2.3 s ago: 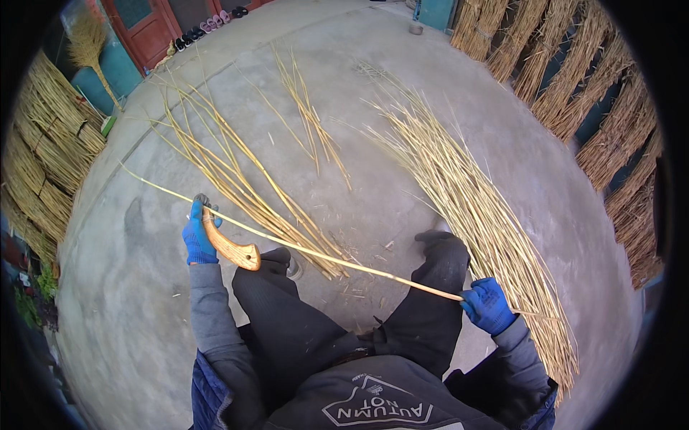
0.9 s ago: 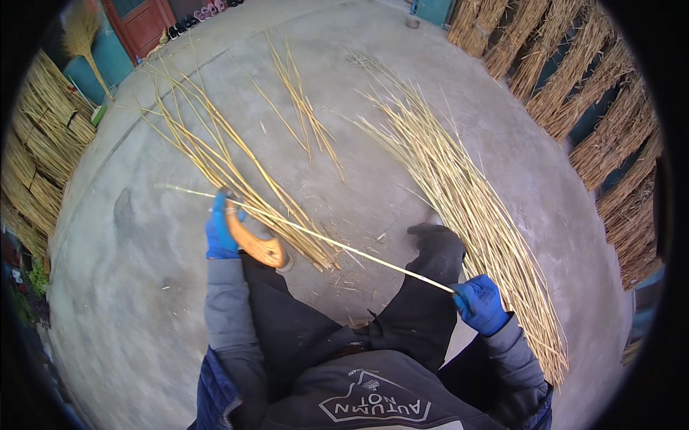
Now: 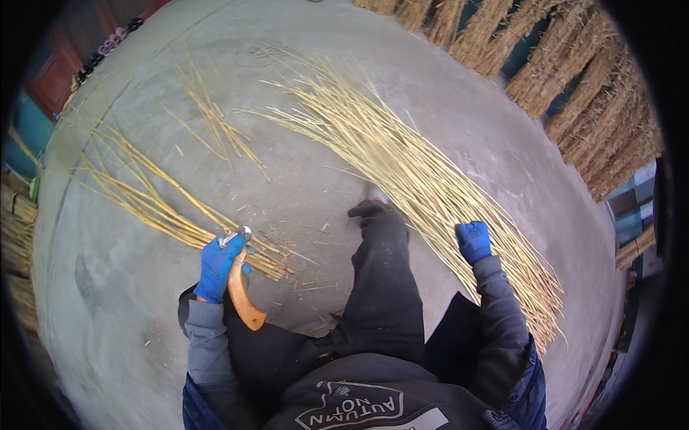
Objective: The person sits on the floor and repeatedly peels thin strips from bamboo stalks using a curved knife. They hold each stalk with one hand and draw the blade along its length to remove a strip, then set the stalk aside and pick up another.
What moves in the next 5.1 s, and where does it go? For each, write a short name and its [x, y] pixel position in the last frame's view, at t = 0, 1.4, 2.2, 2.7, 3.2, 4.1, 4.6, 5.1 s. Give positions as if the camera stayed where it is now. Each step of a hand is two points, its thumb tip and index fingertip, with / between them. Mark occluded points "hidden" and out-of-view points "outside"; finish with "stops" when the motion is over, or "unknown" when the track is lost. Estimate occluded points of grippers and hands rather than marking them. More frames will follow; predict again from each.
curved knife with wooden handle: [239, 290] [273, 280] [273, 300] [268, 341] [276, 329] [293, 329] [274, 315] [240, 292]
left hand: [241, 236]/[244, 242] [289, 236]/[284, 236] [288, 307]/[273, 285] [282, 337]/[264, 314] [281, 326]/[271, 303] [297, 329]/[290, 313] [284, 316]/[273, 298] [247, 265]/[238, 257]
right hand: [459, 233]/[459, 235] [397, 190]/[401, 172] [290, 304]/[275, 283] [279, 344]/[254, 330] [302, 321]/[274, 316] [311, 319]/[300, 313] [336, 272]/[337, 258] [265, 257]/[254, 245]

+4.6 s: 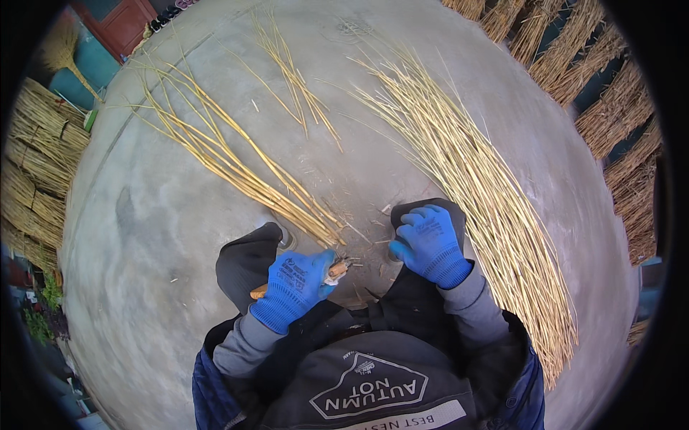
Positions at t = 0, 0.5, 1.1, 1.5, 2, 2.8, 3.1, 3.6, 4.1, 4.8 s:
curved knife with wooden handle: [328, 274] [301, 244] [232, 204] [217, 188] [216, 174] [228, 187] [239, 189] [244, 203] [245, 209] [243, 221]
small bunch of bamboo stalks: [293, 82] [293, 82] [293, 82] [293, 82] [287, 93] [306, 112] [305, 119] [307, 118] [308, 137] [308, 137]
thin bamboo stalk: hidden hidden hidden hidden hidden hidden hidden hidden [306, 112] [372, 100]
left hand: [338, 278]/[331, 258] [317, 219]/[308, 210] [232, 197]/[235, 192] [216, 186]/[215, 183] [217, 171]/[216, 174] [232, 187]/[228, 180] [247, 186]/[241, 180] [253, 190]/[246, 184] [253, 186]/[245, 184] [247, 183]/[244, 183]
right hand: [398, 247]/[403, 233] [335, 217]/[326, 202] [336, 153]/[343, 141] [325, 120]/[338, 108] [298, 135]/[310, 115] [342, 185]/[347, 181] [343, 199]/[349, 194] [352, 184]/[358, 179] [353, 176]/[357, 180] [369, 110]/[355, 116]

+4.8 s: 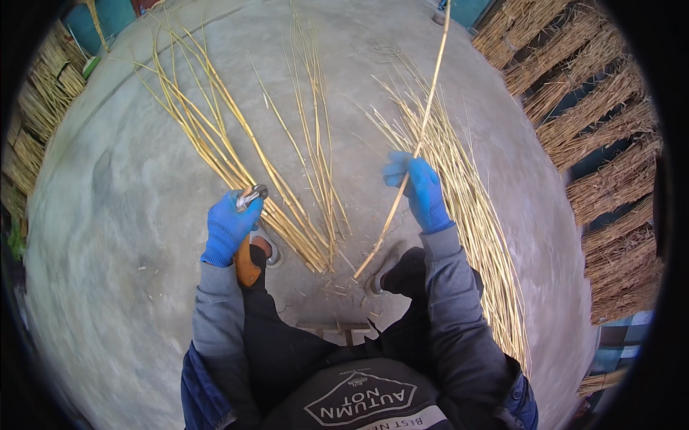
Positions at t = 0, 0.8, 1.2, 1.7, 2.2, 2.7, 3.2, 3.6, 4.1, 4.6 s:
curved knife with wooden handle: [244, 242] [363, 337] [360, 333] [360, 333] [329, 349] [300, 315] [255, 276] [263, 269] [118, 248] [288, 273]
thin bamboo stalk: [418, 148] [485, 207] [475, 200] [460, 205] [386, 209] [252, 198] [274, 246] [344, 275] [443, 230] [469, 277]
left hand: [258, 201]/[251, 198] [373, 348]/[368, 330] [370, 343]/[363, 325] [372, 341]/[361, 324] [362, 324]/[347, 306] [285, 253]/[294, 245] [225, 218]/[233, 205] [229, 217]/[236, 204] [82, 223]/[87, 211] [292, 211]/[295, 206]
right hand: [413, 159]/[393, 159] [501, 182]/[480, 178] [465, 197]/[451, 199] [415, 250]/[410, 246] [384, 303]/[384, 280] [361, 329]/[366, 321] [402, 311]/[403, 291] [365, 283]/[370, 277] [510, 277]/[512, 273] [471, 295]/[472, 294]

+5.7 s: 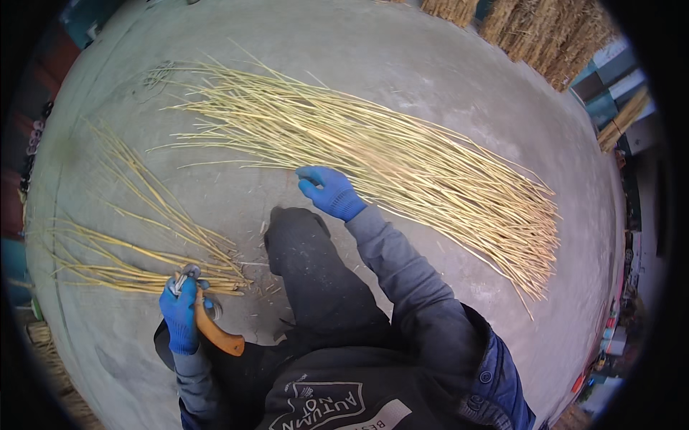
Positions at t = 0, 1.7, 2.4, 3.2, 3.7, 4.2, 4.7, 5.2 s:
curved knife with wooden handle: [207, 320] [169, 347] [158, 347] [162, 352] [206, 367] [220, 372] [229, 372] [210, 374]
thin bamboo stalk: hidden hidden [122, 224] [123, 228] [73, 280] [81, 304] [110, 279] [86, 346]
left hand: [187, 279]/[190, 274] [160, 318]/[166, 311] [148, 322]/[170, 322] [146, 323]/[159, 313] [195, 332]/[199, 323] [224, 352]/[206, 341] [237, 356]/[223, 351] [191, 342]/[189, 339]
right hand: [300, 188]/[299, 174] [195, 255]/[191, 248] [235, 245]/[238, 238] [231, 250]/[237, 247] [179, 290]/[180, 293] [195, 333]/[186, 329] [159, 304]/[165, 303] [197, 348]/[200, 341]

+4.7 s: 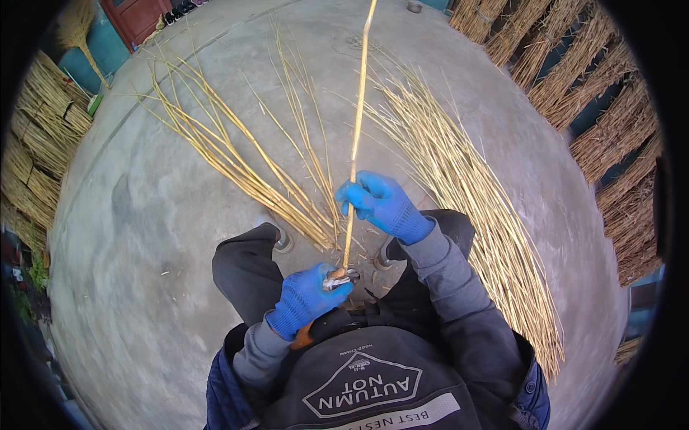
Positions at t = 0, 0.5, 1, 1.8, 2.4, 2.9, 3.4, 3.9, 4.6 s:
curved knife with wooden handle: [321, 296] [312, 283] [204, 222] [189, 225] [238, 220] [212, 215] [223, 205] [236, 202] [259, 210]
thin bamboo stalk: [356, 140] [303, 148] [252, 205] [317, 223] [384, 221] [444, 206] [481, 194] [499, 183] [520, 219]
left hand: [350, 287]/[334, 275] [333, 245]/[322, 243] [173, 171]/[183, 162] [161, 187]/[166, 183] [213, 180]/[219, 176] [197, 168]/[204, 166] [211, 157]/[216, 156] [233, 151]/[239, 152] [261, 164]/[265, 157]
right hand: [346, 195]/[342, 200] [345, 253]/[349, 251] [399, 269]/[407, 263] [427, 256]/[425, 239] [405, 245]/[404, 239] [467, 249]/[467, 240] [473, 254]/[476, 247] [480, 259]/[484, 250] [484, 261]/[486, 255]

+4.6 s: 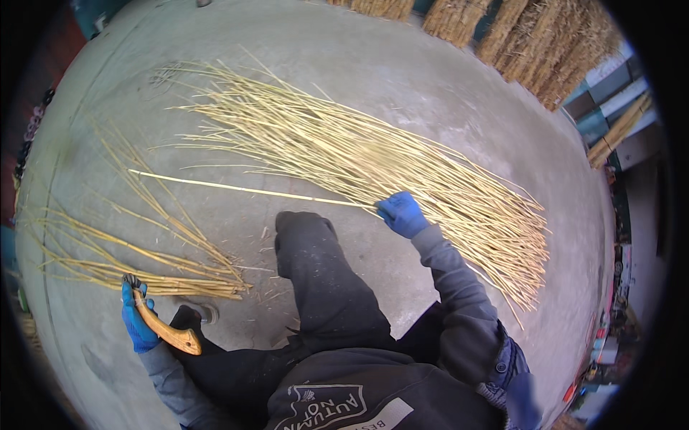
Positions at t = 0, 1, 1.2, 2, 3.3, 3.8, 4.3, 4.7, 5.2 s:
curved knife with wooden handle: [157, 324] [192, 342] [189, 355] [168, 350] [213, 370] [239, 377] [253, 387] [251, 386] [239, 367]
thin bamboo stalk: hidden hidden hidden hidden [115, 226] [129, 245] [165, 254] [168, 260] [141, 279]
left hand: [126, 290]/[128, 277] [161, 294]/[176, 295] [153, 314]/[170, 314] [146, 316]/[154, 311] [204, 337]/[201, 332] [238, 350]/[232, 349] [258, 359]/[251, 363] [245, 352]/[245, 357] [207, 322]/[213, 323]
right hand: [380, 213]/[378, 207] [503, 308]/[463, 328] [519, 315]/[508, 343] [201, 216]/[198, 216] [180, 300]/[179, 301] [202, 329]/[206, 324] [239, 344]/[248, 335] [210, 323]/[221, 319] [233, 351]/[240, 340]

